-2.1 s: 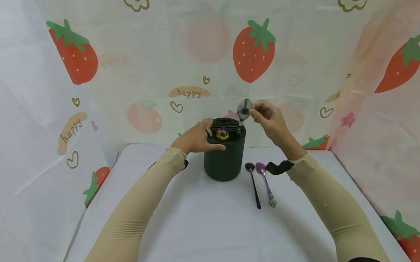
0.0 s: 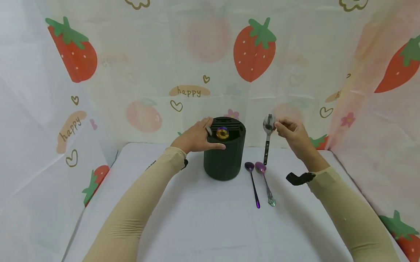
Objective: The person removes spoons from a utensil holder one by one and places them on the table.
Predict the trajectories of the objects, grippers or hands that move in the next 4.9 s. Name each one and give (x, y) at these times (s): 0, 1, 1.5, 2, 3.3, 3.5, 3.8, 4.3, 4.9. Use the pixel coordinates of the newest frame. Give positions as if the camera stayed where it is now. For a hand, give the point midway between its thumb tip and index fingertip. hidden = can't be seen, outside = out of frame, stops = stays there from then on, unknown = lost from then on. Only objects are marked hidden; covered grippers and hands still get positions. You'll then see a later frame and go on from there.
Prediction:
silver spoon with black handle: (268, 138) (275, 160) (277, 167) (279, 174) (278, 182) (278, 182) (278, 182) (277, 183) (279, 187)
right hand: (268, 126) (269, 143) (271, 148) (271, 152) (267, 161) (267, 162) (269, 163) (268, 164) (271, 156)

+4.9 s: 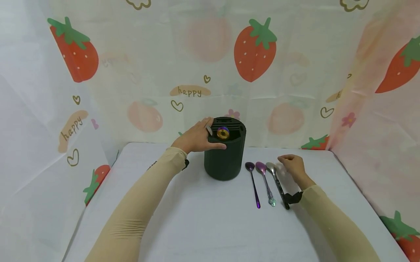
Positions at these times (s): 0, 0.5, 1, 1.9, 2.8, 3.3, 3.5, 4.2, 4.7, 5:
iridescent purple spoon with blue handle: (223, 128) (223, 128) (223, 128) (223, 128) (226, 128) (230, 127) (232, 126) (244, 120) (251, 114) (255, 111)
right hand: (272, 156) (263, 141) (248, 132) (226, 131) (227, 133) (232, 129) (233, 127) (246, 116) (255, 109) (260, 105)

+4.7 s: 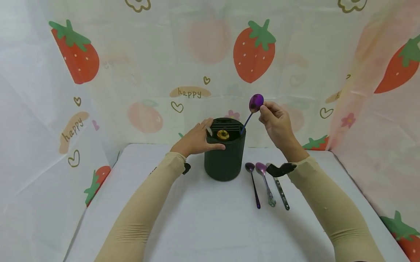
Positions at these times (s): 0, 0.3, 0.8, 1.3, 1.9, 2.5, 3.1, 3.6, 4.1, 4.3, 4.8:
iridescent purple spoon with blue handle: (251, 115) (255, 112) (260, 110) (268, 114) (270, 131) (276, 150) (282, 162) (285, 172) (287, 179) stops
right hand: (254, 110) (259, 106) (267, 103) (275, 104) (272, 119) (272, 135) (276, 146) (277, 152) (278, 160) (278, 162) (278, 165)

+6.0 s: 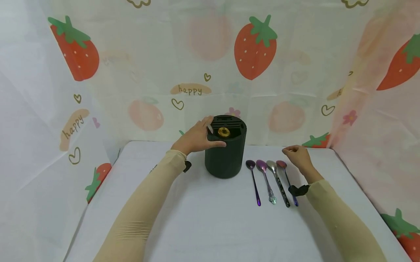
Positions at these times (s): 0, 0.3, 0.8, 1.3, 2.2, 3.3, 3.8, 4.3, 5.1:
gold spoon: (224, 132) (224, 132) (224, 132) (224, 132) (224, 133) (226, 127) (232, 121) (242, 117) (253, 112)
right hand: (276, 149) (266, 140) (248, 133) (231, 133) (226, 135) (228, 130) (233, 123) (243, 116) (256, 109)

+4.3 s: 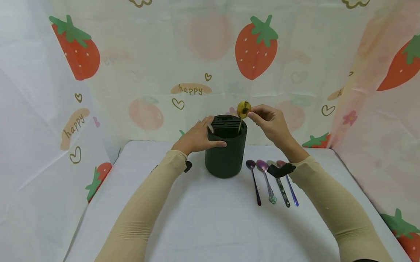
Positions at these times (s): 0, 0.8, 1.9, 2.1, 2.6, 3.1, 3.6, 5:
gold spoon: (242, 116) (254, 112) (273, 115) (279, 122) (289, 141) (297, 160) (299, 170) (299, 180)
right hand: (243, 116) (256, 109) (280, 106) (282, 112) (287, 129) (288, 143) (289, 152) (288, 164)

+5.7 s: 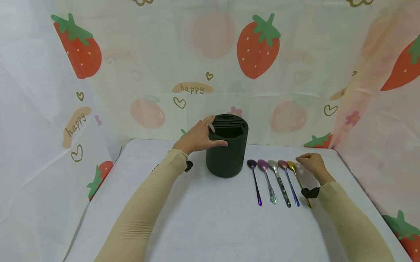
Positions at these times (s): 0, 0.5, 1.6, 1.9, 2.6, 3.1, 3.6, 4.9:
right hand: (289, 157) (269, 133) (221, 129) (217, 129) (212, 130) stops

